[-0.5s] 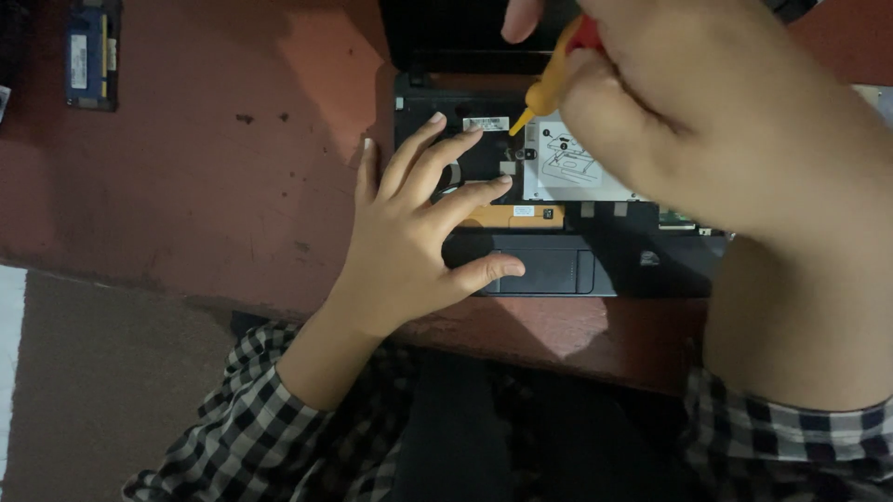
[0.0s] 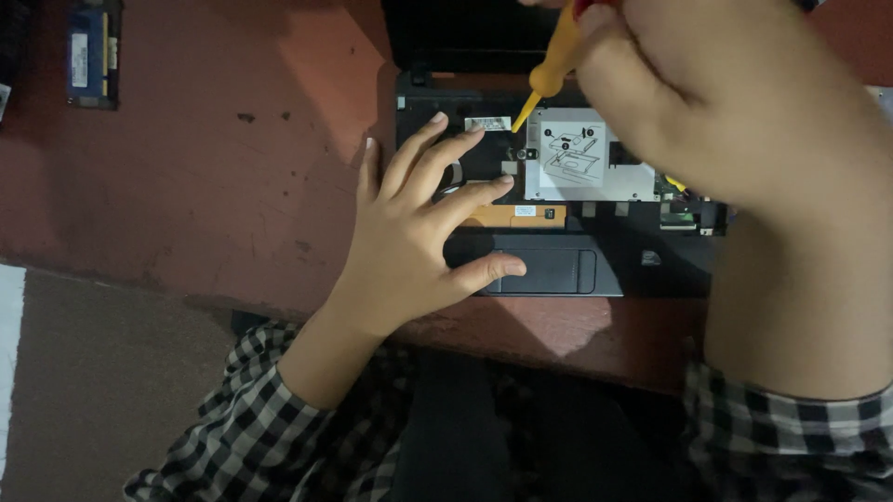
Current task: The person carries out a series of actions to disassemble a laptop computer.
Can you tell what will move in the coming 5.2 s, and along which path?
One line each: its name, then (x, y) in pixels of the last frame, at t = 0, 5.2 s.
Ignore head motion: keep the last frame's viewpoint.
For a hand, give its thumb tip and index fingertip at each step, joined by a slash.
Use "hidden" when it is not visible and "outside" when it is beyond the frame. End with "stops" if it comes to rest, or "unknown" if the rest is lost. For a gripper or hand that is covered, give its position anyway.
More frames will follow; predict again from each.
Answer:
yellow screwdriver with red cap: (555, 63) (551, 84)
right hand: (602, 14)/(613, 63) (537, 74)/(543, 65)

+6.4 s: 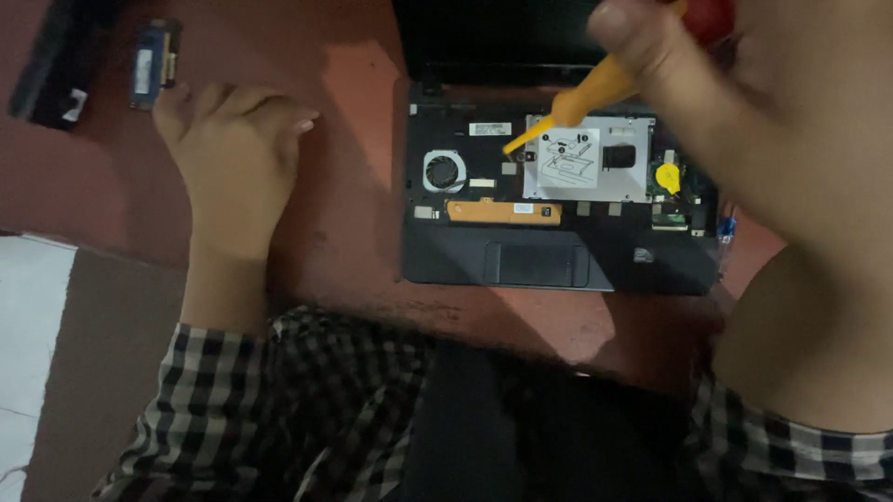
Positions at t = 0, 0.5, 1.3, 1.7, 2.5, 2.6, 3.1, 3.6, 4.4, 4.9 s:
yellow screwdriver with red cap: (603, 86) (724, 175) (842, 221) (784, 315) (775, 321) (773, 318) (771, 313) (749, 317) (756, 154) (707, 150)
tiny black screw: hidden hidden hidden hidden (517, 277) (517, 275) (513, 276) (501, 264) (599, 160) (582, 165)
left hand: (288, 112)/(309, 120) (306, 94)/(318, 98) (334, 104)/(351, 98) (494, 249)/(496, 252) (515, 270)/(497, 256) (513, 269)/(499, 253) (512, 268)/(492, 253) (501, 257)/(484, 253) (573, 276)/(570, 189) (581, 272)/(574, 185)
right hand: (598, 8)/(640, 43) (788, 116)/(777, 132) outside outside outside outside outside outside/(876, 346) (784, 168)/(835, 113) (722, 156)/(772, 105)

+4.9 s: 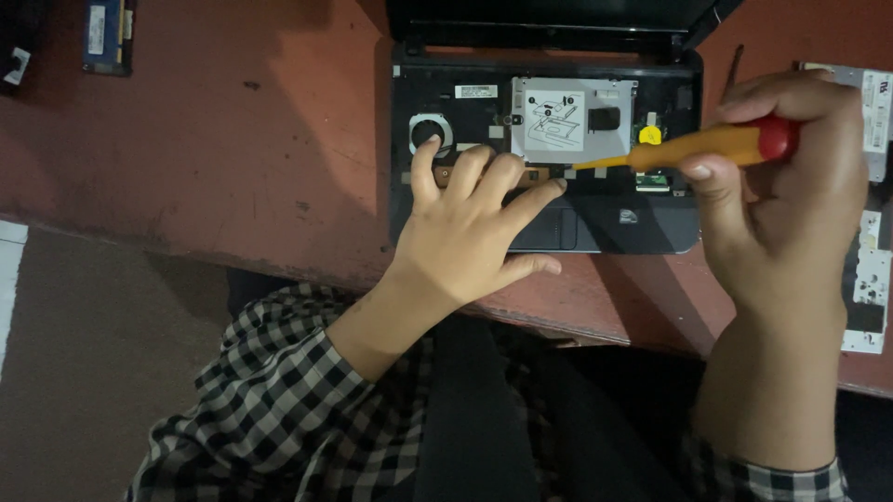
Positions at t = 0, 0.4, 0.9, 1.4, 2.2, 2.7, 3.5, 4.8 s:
yellow screwdriver with red cap: (684, 152) (651, 152) (622, 128) (636, 134) (632, 128) (611, 145) (621, 139) (610, 148)
left hand: (559, 272)/(551, 185) (559, 270)/(554, 182) (557, 263)/(553, 179) (558, 256)/(552, 176) (485, 270)/(424, 96) (482, 270)/(427, 96) stops
right hand: (699, 158)/(746, 106) (662, 160)/(688, 120) (593, 105)/(621, 102) (588, 147)/(621, 105) (647, 132)/(639, 70) (627, 139)/(625, 112) (689, 119)/(620, 77) (601, 155)/(603, 95)

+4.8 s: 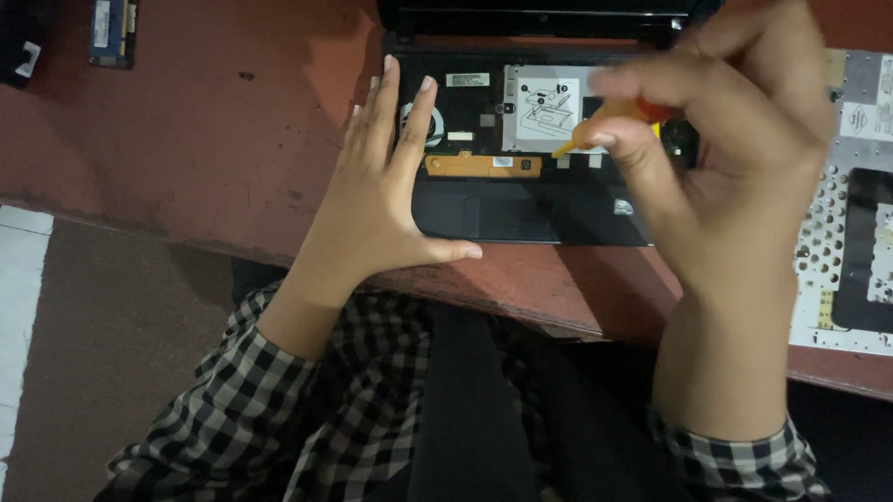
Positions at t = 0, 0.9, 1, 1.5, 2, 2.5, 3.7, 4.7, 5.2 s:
yellow screwdriver with red cap: (608, 125) (600, 117) (600, 120) (621, 109) (639, 116) (730, 228) (695, 226) (665, 144) (603, 161)
tiny black screw: (243, 75) (243, 75) (243, 75) hidden hidden hidden (419, 143) (470, 133) (445, 164)
left hand: (484, 255)/(432, 84) (484, 254)/(430, 81) (481, 255)/(420, 75) (219, 73)/(229, 52) (212, 42)/(217, 32) (391, 120)/(386, 127) (425, 140)/(427, 133) (494, 266)/(465, 165) (511, 273)/(474, 177)
right hand: (597, 131)/(602, 73) (591, 100)/(589, 65) (574, 96)/(596, 77) (613, 86)/(631, 50) (638, 89)/(655, 64) outside (866, 368)/outside (744, 179)/(748, 123) (668, 183)/(678, 143)

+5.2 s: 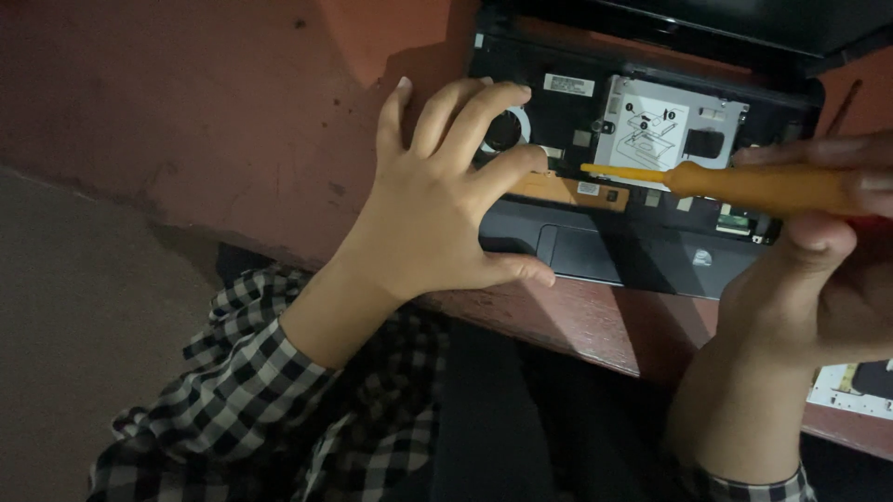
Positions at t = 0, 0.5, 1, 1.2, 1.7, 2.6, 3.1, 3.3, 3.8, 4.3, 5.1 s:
yellow screwdriver with red cap: (726, 183) (711, 179) (705, 170) (694, 169) (654, 150) (662, 150) (696, 159) (699, 169) (685, 196) (711, 211) (700, 213)
tiny black screw: (564, 166) (553, 168) (553, 163) (549, 166) (544, 164) hidden hidden hidden hidden hidden hidden
left hand: (563, 282)/(537, 164) (573, 272)/(521, 163) (570, 260)/(527, 170) (571, 262)/(525, 169) (569, 266)/(527, 177) (578, 259)/(534, 61) (581, 267)/(569, 75) (566, 268)/(549, 77) (339, 52)/(350, 61) outside/(465, 6) (597, 19)/(591, 34)
right hand: (820, 231)/(830, 180) (800, 225)/(818, 165) (792, 201)/(804, 156) (777, 202)/(795, 156) (715, 175)/(714, 127) (689, 171)/(722, 87) (749, 153)/(784, 108) (826, 166)/(785, 92) (761, 199)/(741, 157) (785, 226)/(765, 168) (698, 206)/(758, 182)

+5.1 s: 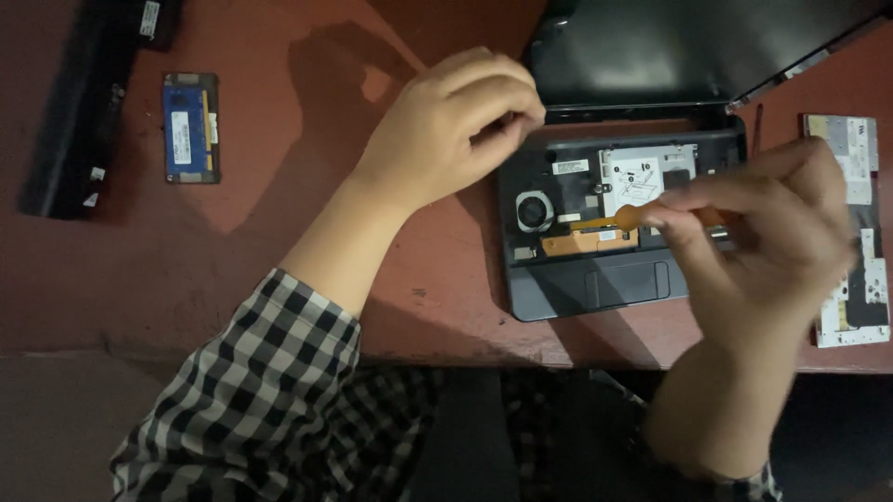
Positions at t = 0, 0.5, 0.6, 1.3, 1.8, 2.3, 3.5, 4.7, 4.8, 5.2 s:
yellow screwdriver with red cap: (645, 218) (646, 218) (647, 220) (640, 213) (645, 213) (649, 208) (655, 209) (753, 154) (750, 155) (740, 156)
tiny black screw: hidden hidden hidden hidden hidden hidden hidden (630, 83) (628, 81) (600, 99)
left hand: (532, 111)/(533, 123) (532, 124)/(542, 122) (520, 119)/(542, 117) (525, 115)/(548, 121) (527, 115)/(548, 116) (528, 115)/(542, 121) (544, 120)/(547, 121) (574, 111)/(559, 96) stops
right hand: (642, 213)/(674, 187) (650, 221)/(686, 187) (685, 219)/(680, 181) (694, 219)/(684, 162) (703, 215)/(689, 167) (702, 211)/(701, 149) (665, 214)/(678, 191) (834, 172)/(861, 173) (831, 177)/(875, 161) (823, 181)/(877, 161)

